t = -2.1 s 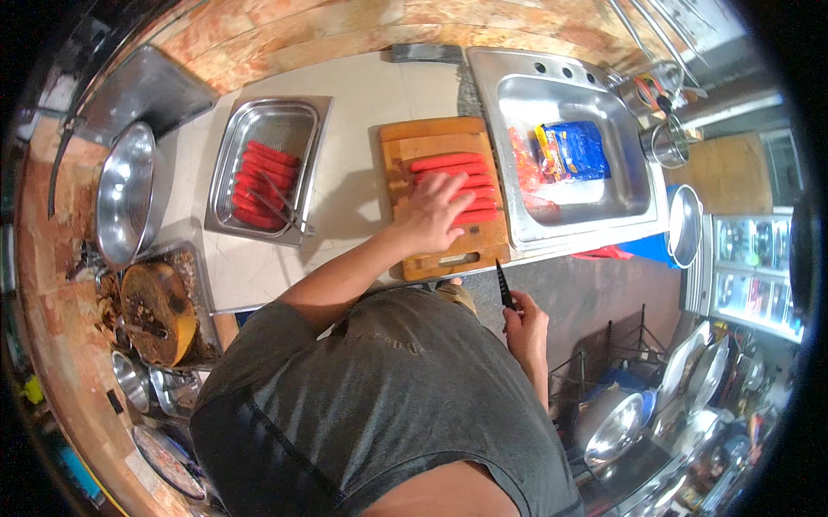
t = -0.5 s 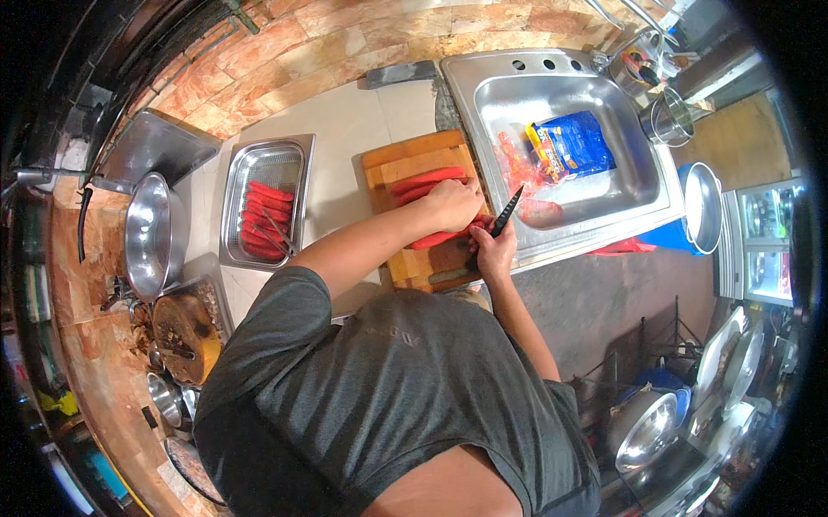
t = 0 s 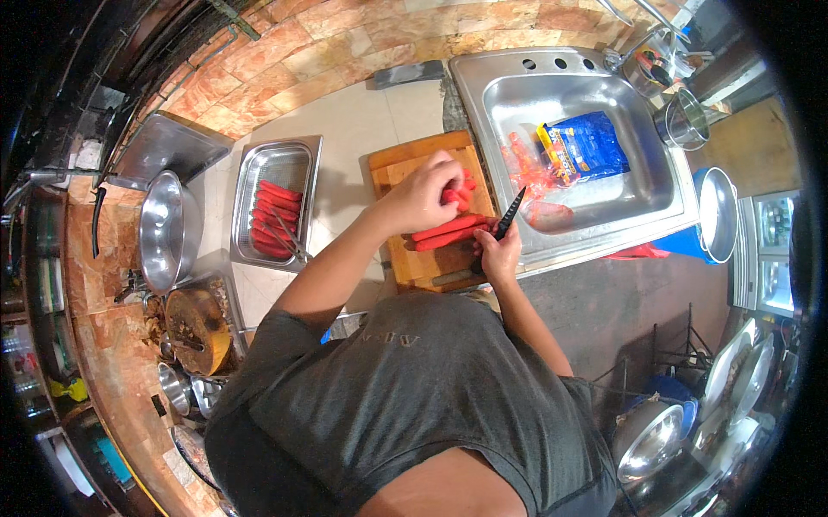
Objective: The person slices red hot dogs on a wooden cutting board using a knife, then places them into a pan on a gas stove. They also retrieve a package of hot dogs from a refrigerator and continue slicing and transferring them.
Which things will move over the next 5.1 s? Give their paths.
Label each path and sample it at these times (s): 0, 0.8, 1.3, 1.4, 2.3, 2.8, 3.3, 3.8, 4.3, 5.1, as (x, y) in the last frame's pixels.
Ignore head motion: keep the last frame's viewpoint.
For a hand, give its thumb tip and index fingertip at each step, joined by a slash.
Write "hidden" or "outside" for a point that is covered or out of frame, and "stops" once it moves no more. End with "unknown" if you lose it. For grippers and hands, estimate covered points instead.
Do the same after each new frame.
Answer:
black kitchen knife: (506, 220) (506, 221) (506, 219) (504, 218) (507, 220) (501, 205) (471, 206) (449, 193) (461, 266) (473, 215)
left hand: (453, 201)/(452, 189) (461, 210)/(475, 185) (446, 180)/(439, 164) (433, 187)/(424, 170) (440, 197)/(437, 171) (463, 254)/(457, 182) (465, 245)/(451, 177) (445, 250)/(430, 185) (443, 248)/(421, 186) (436, 241)/(415, 190)
right hand: (479, 229)/(494, 229) (480, 232)/(490, 226) (481, 232)/(492, 229) (481, 231)/(492, 229) (482, 232)/(493, 226) (497, 219)/(503, 210) (493, 220)/(482, 203) (473, 211)/(466, 195) (489, 272)/(481, 253) (499, 225)/(496, 209)

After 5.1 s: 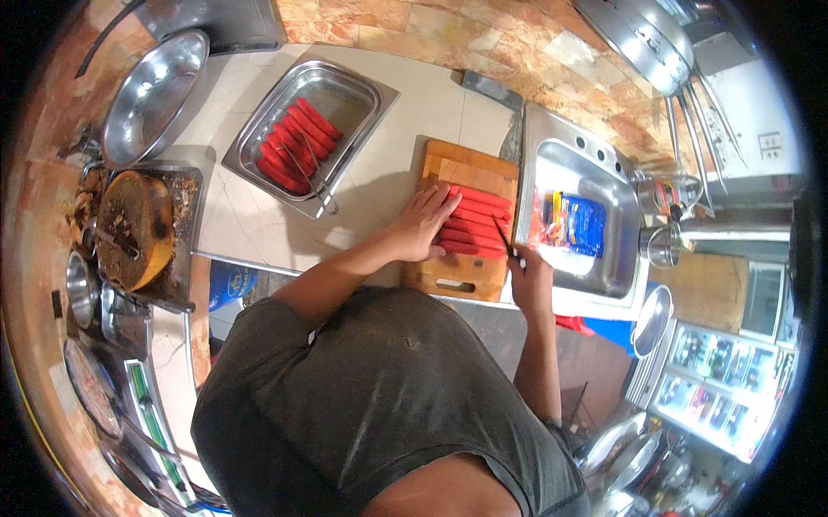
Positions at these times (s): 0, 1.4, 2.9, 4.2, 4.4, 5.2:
black kitchen knife: (506, 242) (480, 176) stops
bunch of red hot dogs: (474, 221) (452, 251) (86, 374) (93, 377) stops
left hand: (444, 245)/(456, 192) (455, 266)/(471, 252) (281, 476)/(282, 477) (338, 436)/(341, 434) (340, 440)/(342, 437) (327, 377)/(320, 369)
right hand: (512, 258)/(513, 244) (448, 244)/(433, 218) (73, 341)/(68, 353) (85, 296)/(64, 290) (160, 306)/(140, 295) (498, 307)/(509, 288)

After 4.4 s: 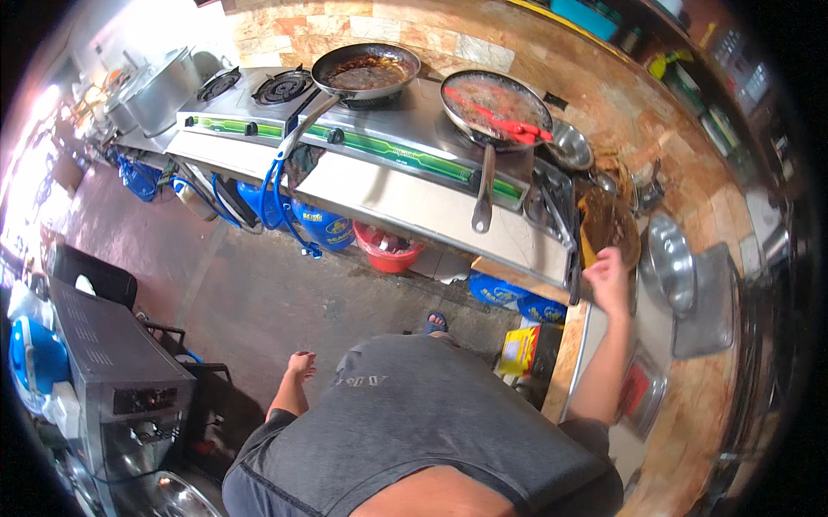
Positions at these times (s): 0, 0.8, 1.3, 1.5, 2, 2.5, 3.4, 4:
left hand: (314, 355)/(312, 355) (419, 377)/(420, 368) outside outside outside outside outside outside
right hand: (583, 274)/(595, 258) outside outside outside outside outside outside outside

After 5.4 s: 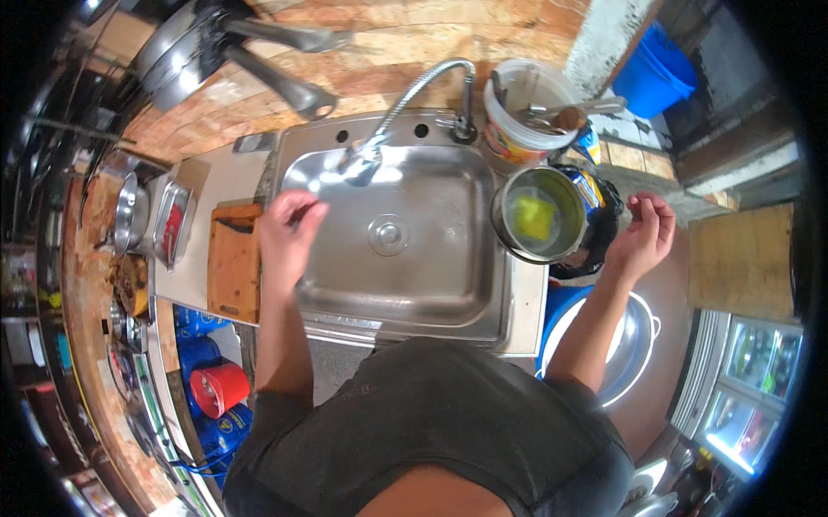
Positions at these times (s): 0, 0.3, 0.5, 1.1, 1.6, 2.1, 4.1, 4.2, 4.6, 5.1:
flexible chrome faucet: (395, 114) (402, 119) (422, 132) (386, 137) stops
left hand: (321, 207)/(314, 204) (386, 171)/(379, 171) (411, 178)/(404, 177) (402, 189)/(390, 187) (374, 201)/(385, 208) (402, 195)/(415, 194) (285, 211)/(300, 192) (366, 282)/(366, 255) (341, 269)/(347, 247) (432, 339)/(440, 319)
right hand: (637, 201)/(639, 197) (445, 151)/(437, 146) (418, 113)/(431, 100) (407, 143)/(411, 139) (376, 193)/(377, 206) (406, 179)/(400, 180) (408, 280)/(407, 258) (418, 300)/(441, 286) (354, 390)/(382, 347) outside

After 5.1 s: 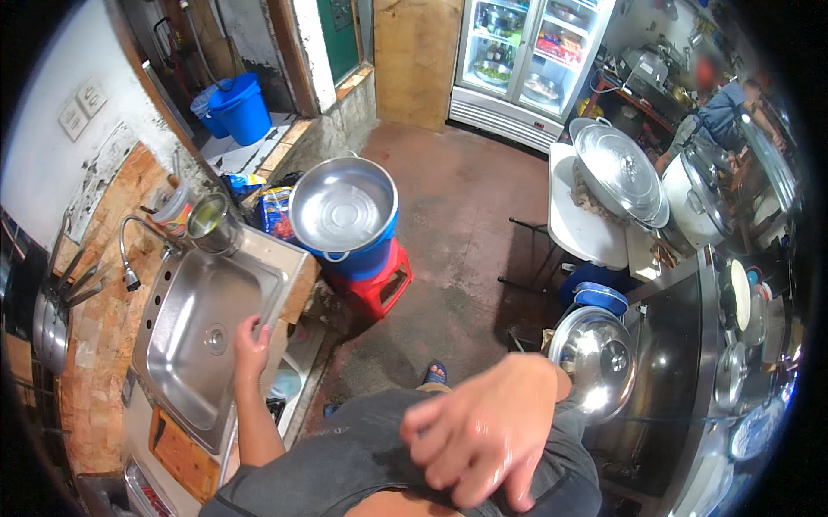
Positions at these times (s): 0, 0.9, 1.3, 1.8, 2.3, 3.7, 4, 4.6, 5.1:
glass refrigerator door: (559, 52) (559, 52) (559, 52) (559, 52) (554, 18) (591, 29) stops
left hand: (271, 325)/(262, 314) (468, 199)/(464, 190) (484, 123)/(481, 121) (395, 143)/(397, 148) (439, 84)/(437, 86) (518, 85)/(517, 88) (532, 78)/(534, 82) (533, 74)/(534, 79) (531, 69)/(531, 75)
right hand: (496, 506)/(463, 481) (601, 118)/(593, 117) (540, 34)/(536, 33) (533, 39)/(539, 41) (532, 40)/(539, 39) (542, 45)/(545, 45) (545, 47)/(551, 50) (564, 57)/(563, 59) (565, 37)/(565, 39)

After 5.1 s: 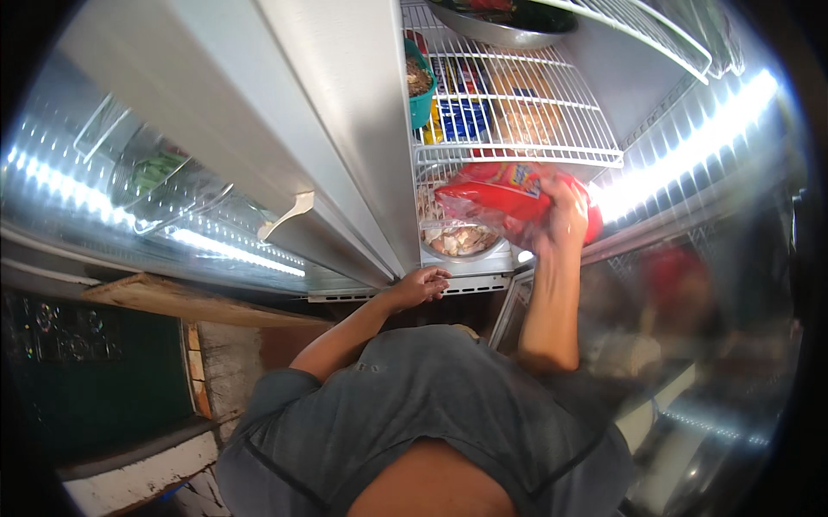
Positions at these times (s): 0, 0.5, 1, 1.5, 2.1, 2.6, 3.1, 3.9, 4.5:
glass refrigerator door: (686, 323) (686, 323) (568, 248) (578, 204) hidden hidden hidden hidden hidden
red hot dog package: (515, 200) (485, 352) (367, 401) outside outside outside outside outside outside
left hand: (446, 282)/(449, 278) (437, 300)/(449, 285) (440, 314)/(456, 321) (452, 409)/(461, 390) outside outside outside outside outside
right hand: (546, 179)/(543, 170) (513, 331)/(510, 328) (358, 416)/(361, 414) (401, 508)/(404, 507) outside outside outside outside outside

